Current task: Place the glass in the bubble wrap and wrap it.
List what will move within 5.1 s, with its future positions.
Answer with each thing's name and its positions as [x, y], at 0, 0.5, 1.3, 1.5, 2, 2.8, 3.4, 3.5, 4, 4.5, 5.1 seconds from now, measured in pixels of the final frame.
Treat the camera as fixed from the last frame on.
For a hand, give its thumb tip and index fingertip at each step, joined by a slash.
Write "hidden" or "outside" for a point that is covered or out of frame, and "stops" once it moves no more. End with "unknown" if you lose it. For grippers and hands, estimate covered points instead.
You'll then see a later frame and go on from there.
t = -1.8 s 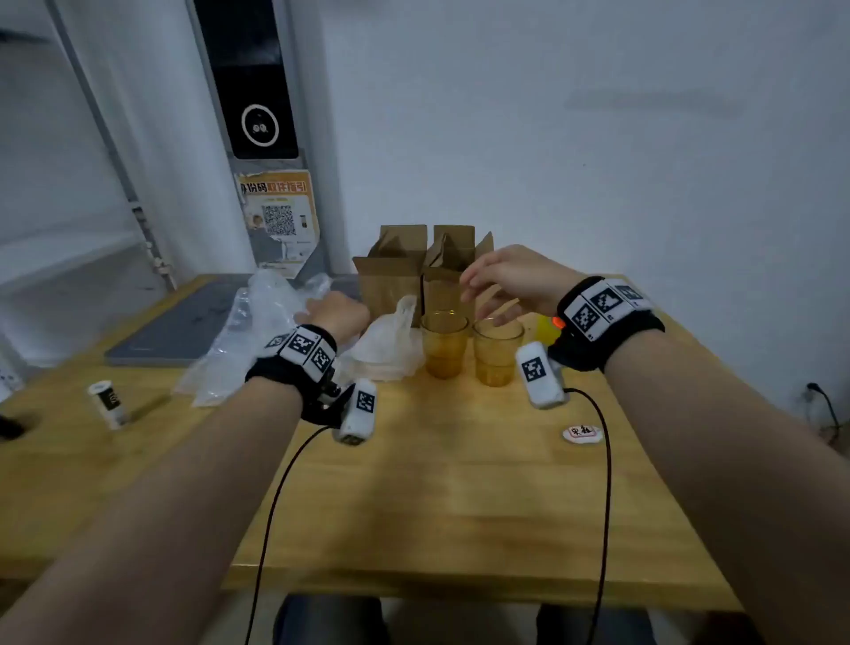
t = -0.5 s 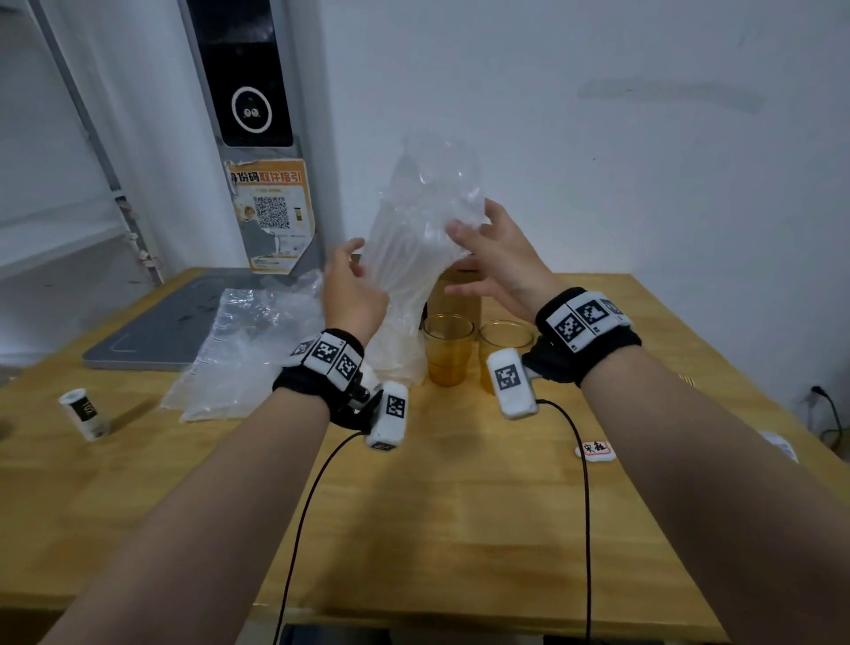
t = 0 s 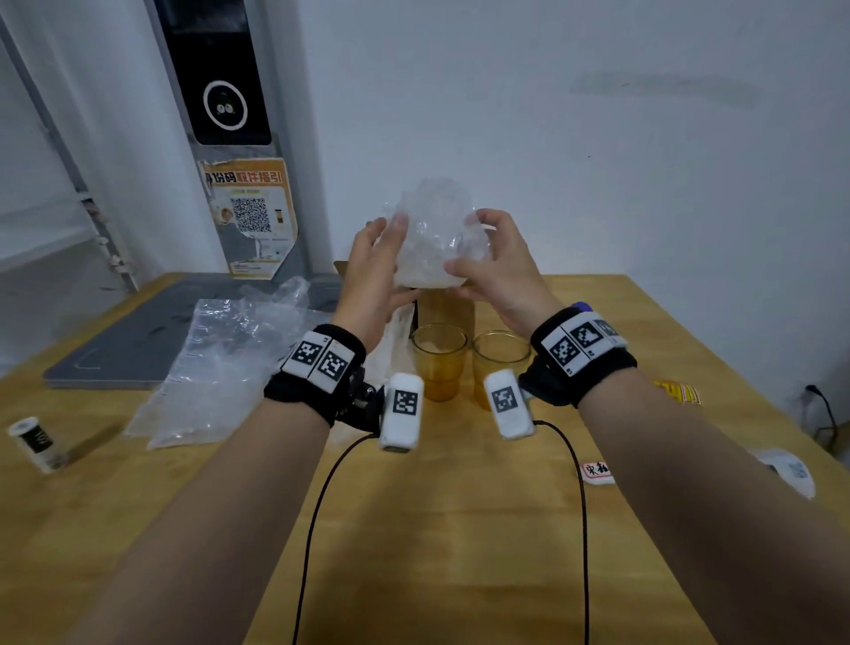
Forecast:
clear bubble wrap bag: [434, 235] [404, 229] [420, 226] [418, 229] [417, 250] [416, 233] [401, 221] [400, 210] [398, 204] [412, 191] [421, 234]
amber drinking glass: [499, 358] [499, 358] [499, 358] [499, 358] [499, 358] [518, 185] [463, 191] [461, 196] [450, 202] [468, 201] [461, 196]
left hand: [405, 220]/[391, 224] [384, 234]/[357, 209] [374, 196]/[380, 248] [423, 233]/[404, 248] [402, 244]/[379, 239] [403, 230]/[369, 218] [406, 215]/[386, 214] [407, 208]/[398, 221] [413, 201]/[394, 230] [425, 196]/[411, 216] [416, 183]/[405, 193]
right hand: [441, 265]/[463, 224] [432, 234]/[442, 233] [467, 237]/[471, 213] [462, 243]/[464, 221] [466, 348]/[474, 328] [520, 174]/[565, 157] [455, 195]/[504, 157] [451, 207]/[496, 160] [440, 249]/[453, 163] [445, 204]/[498, 171] [448, 222]/[466, 145]

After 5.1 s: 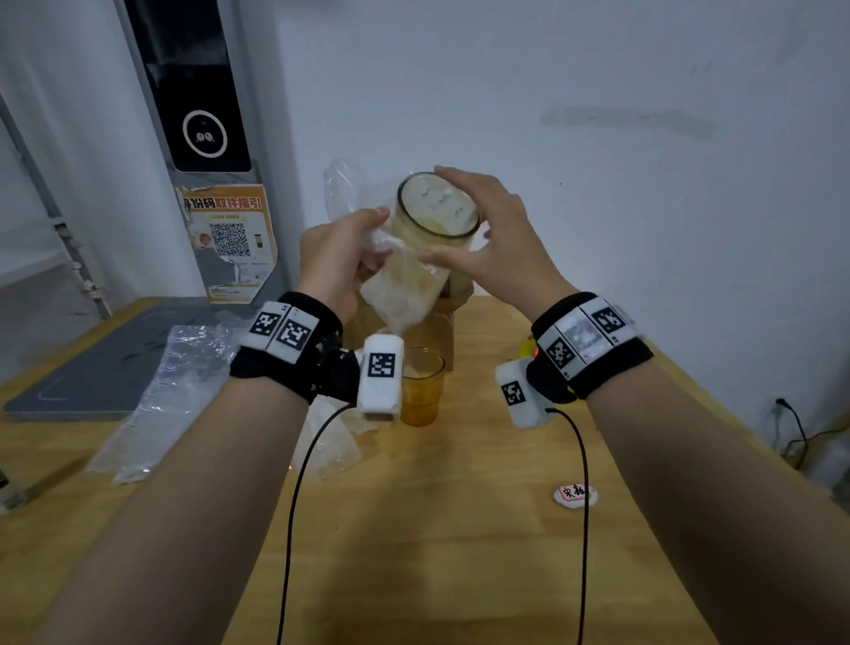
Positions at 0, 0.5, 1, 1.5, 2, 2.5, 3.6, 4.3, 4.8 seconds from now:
clear bubble wrap bag: [394, 263] [431, 314] [419, 332] [435, 327] [429, 342] [427, 347] [456, 352] [463, 342] [488, 360]
amber drinking glass: [430, 229] [456, 296] [431, 330] [439, 348] [433, 371] [435, 375] [465, 393] [480, 388] [505, 412]
left hand: [388, 214]/[377, 224] [419, 246]/[432, 282] [460, 361]/[423, 306] [472, 374]/[436, 304] [456, 359]/[444, 333] [458, 362]/[447, 340] [476, 373]/[468, 348] [492, 326]/[473, 315] [518, 361]/[503, 344]
right hand: [419, 253]/[435, 179] [432, 284]/[476, 272] [434, 278]/[432, 313] [436, 303]/[439, 334] [438, 307]/[435, 310] [446, 320]/[428, 309] [434, 313]/[466, 345] [504, 261]/[486, 290] [492, 305]/[502, 255]

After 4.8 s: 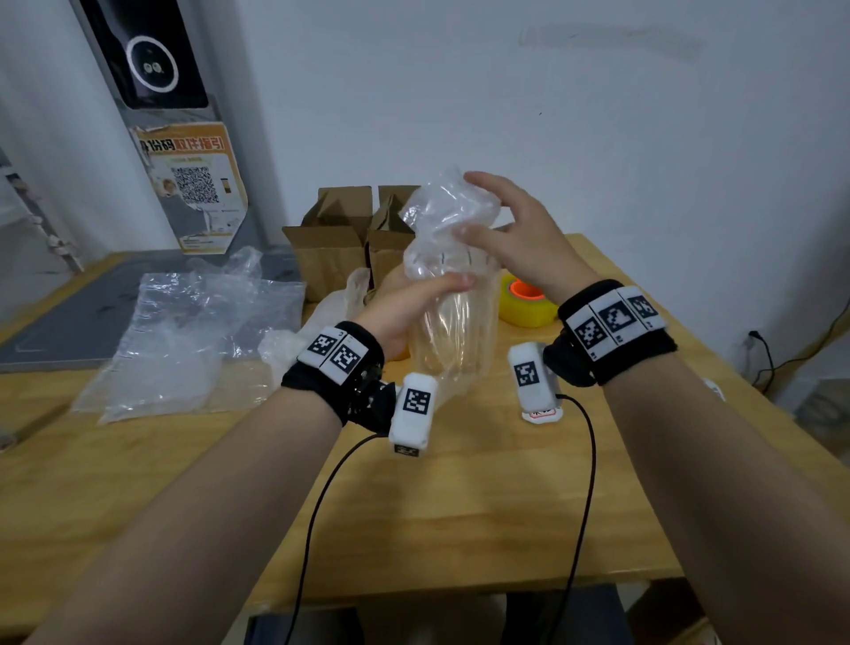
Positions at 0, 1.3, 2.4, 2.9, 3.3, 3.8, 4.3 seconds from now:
clear bubble wrap bag: [452, 283] [452, 354] [456, 368] [437, 364] [445, 364] [429, 348] [425, 354]
amber drinking glass: [454, 317] [453, 362] [457, 375] [438, 375] [445, 373] [429, 358] [425, 365]
left hand: [480, 281]/[468, 270] [461, 330]/[447, 298] [446, 332]/[429, 312] [422, 333]/[398, 346] [413, 341]/[420, 342] [421, 315]/[423, 308] [411, 328]/[419, 322]
right hand: [453, 226]/[463, 175] [462, 297]/[471, 297] [457, 295]/[474, 330] [473, 330]/[481, 311] [445, 317]/[464, 310] [451, 324]/[466, 326] [441, 344]/[448, 342]

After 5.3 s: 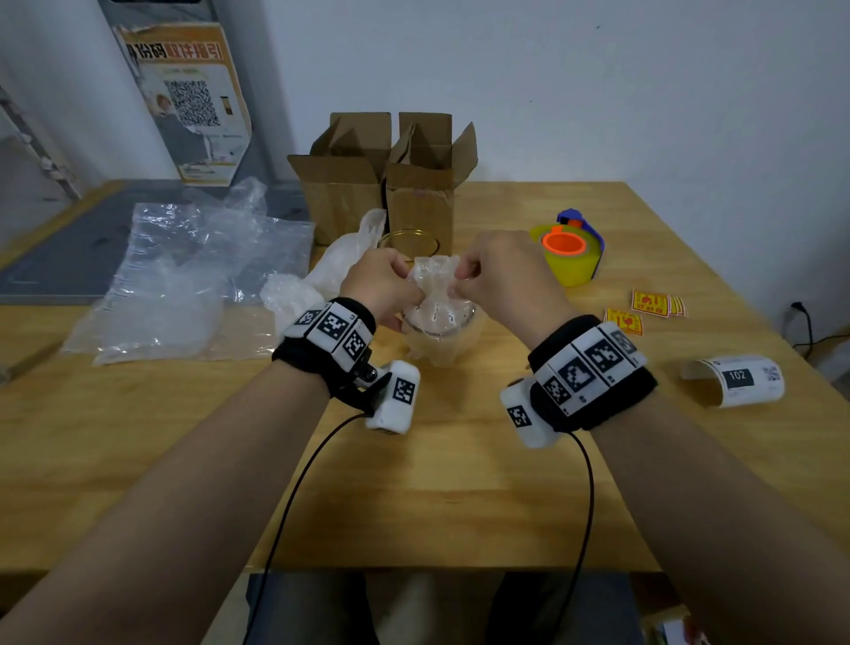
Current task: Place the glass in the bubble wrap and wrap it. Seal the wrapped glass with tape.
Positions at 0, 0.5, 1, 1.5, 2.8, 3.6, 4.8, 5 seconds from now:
clear bubble wrap bag: [440, 314] [446, 312] [453, 310] [469, 288] [480, 286] [456, 295] [454, 313] [454, 313]
amber drinking glass: [440, 327] [446, 325] [453, 324] [465, 306] [476, 309] [455, 309] stops
blue and orange tape dispenser: [567, 250] [567, 250] [567, 250] [567, 250] [606, 197] [538, 195] [571, 228] [569, 233]
left hand: [416, 298]/[411, 283] [423, 291]/[421, 277] [458, 300]/[455, 256] [458, 281]/[444, 248] [472, 268]/[448, 248] [441, 259]/[437, 249] [463, 203]/[460, 219] [463, 220]/[461, 225]
right hand: [450, 291]/[464, 291] [455, 302]/[463, 291] [467, 299]/[474, 298] [549, 198]/[538, 216] [595, 226]/[615, 215] [568, 207]/[544, 149] [591, 232]/[563, 176] [593, 235]/[565, 179]

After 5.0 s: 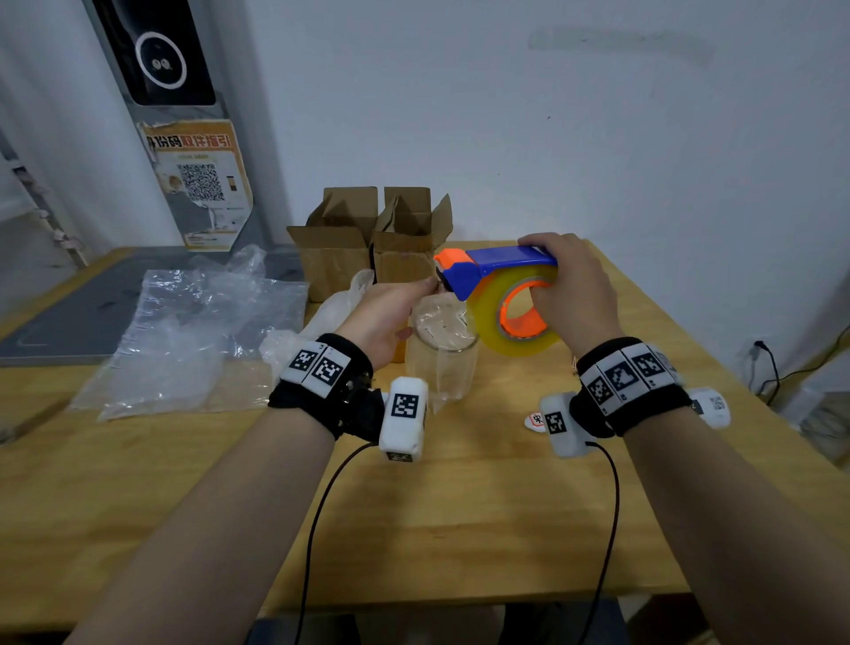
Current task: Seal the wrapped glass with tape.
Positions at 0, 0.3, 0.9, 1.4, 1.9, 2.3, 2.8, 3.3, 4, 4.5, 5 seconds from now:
clear bubble wrap bag: [442, 350] [442, 350] [442, 350] [442, 350] [442, 350] [442, 350] [442, 350] [442, 350] [442, 350] [442, 350] [421, 357]
amber drinking glass: [442, 358] [442, 358] [442, 358] [442, 358] [442, 358] [442, 358] [442, 358] [442, 358] [442, 358] [442, 358] [418, 357]
blue and orange tape dispenser: [502, 295] [503, 295] [498, 302] [503, 305] [427, 295] [432, 283] [461, 274] [508, 273] [478, 299] [485, 304] [466, 305]
left hand: [439, 280]/[437, 284] [443, 288]/[427, 286] [426, 299]/[437, 299] [420, 308]/[436, 302] [363, 327]/[384, 319] [353, 323]/[374, 332] [361, 321]/[366, 336] [367, 330]/[370, 341] [361, 342]/[368, 364] [383, 350]/[395, 360] [430, 358]/[381, 287]
right hand: [549, 289]/[522, 244] [550, 292]/[528, 244] [546, 306]/[523, 251] [532, 301]/[555, 262] [460, 301]/[454, 281] [471, 283]/[473, 260] [509, 276]/[511, 240] [547, 271]/[547, 244] [507, 304]/[509, 287] [509, 313]/[511, 296] [495, 303]/[509, 281]

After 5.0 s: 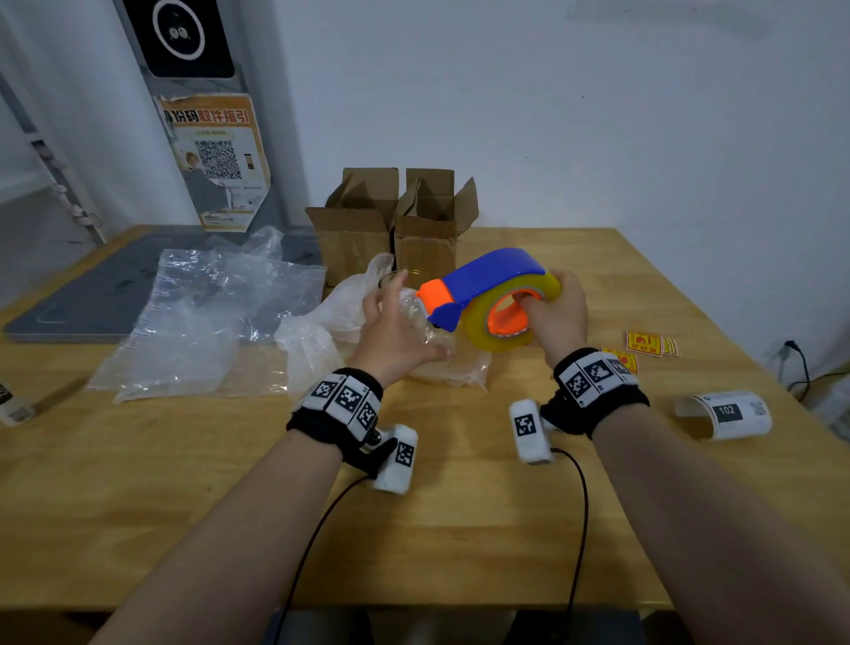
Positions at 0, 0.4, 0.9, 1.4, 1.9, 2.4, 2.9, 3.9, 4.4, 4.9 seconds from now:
clear bubble wrap bag: [449, 352] [437, 358] [418, 358] [433, 353] [433, 339] [437, 314] [420, 331] [416, 375] [413, 370] [395, 380]
amber drinking glass: [449, 354] [436, 359] [420, 357] [431, 354] [429, 342] [435, 319] [418, 336] [417, 368] [411, 363] [395, 371]
blue and orange tape dispenser: [494, 297] [471, 290] [524, 281] [516, 284] [515, 282] [541, 271] [509, 292] [455, 294] [531, 306] [501, 330]
left hand: [453, 350]/[403, 274] [439, 345]/[403, 301] [416, 357]/[377, 327] [418, 364]/[410, 317] [423, 382]/[391, 319] [439, 332]/[400, 318] [447, 331]/[409, 260] [422, 346]/[400, 287] [396, 342]/[378, 302] [375, 371]/[393, 328]
right hand: [522, 295]/[538, 271] [517, 286]/[500, 238] [578, 282]/[569, 205] [565, 275]/[549, 225] [564, 275]/[554, 220] [589, 274]/[582, 215] [541, 286]/[525, 238] [500, 286]/[465, 238] [576, 298]/[544, 251] [547, 319]/[510, 274]

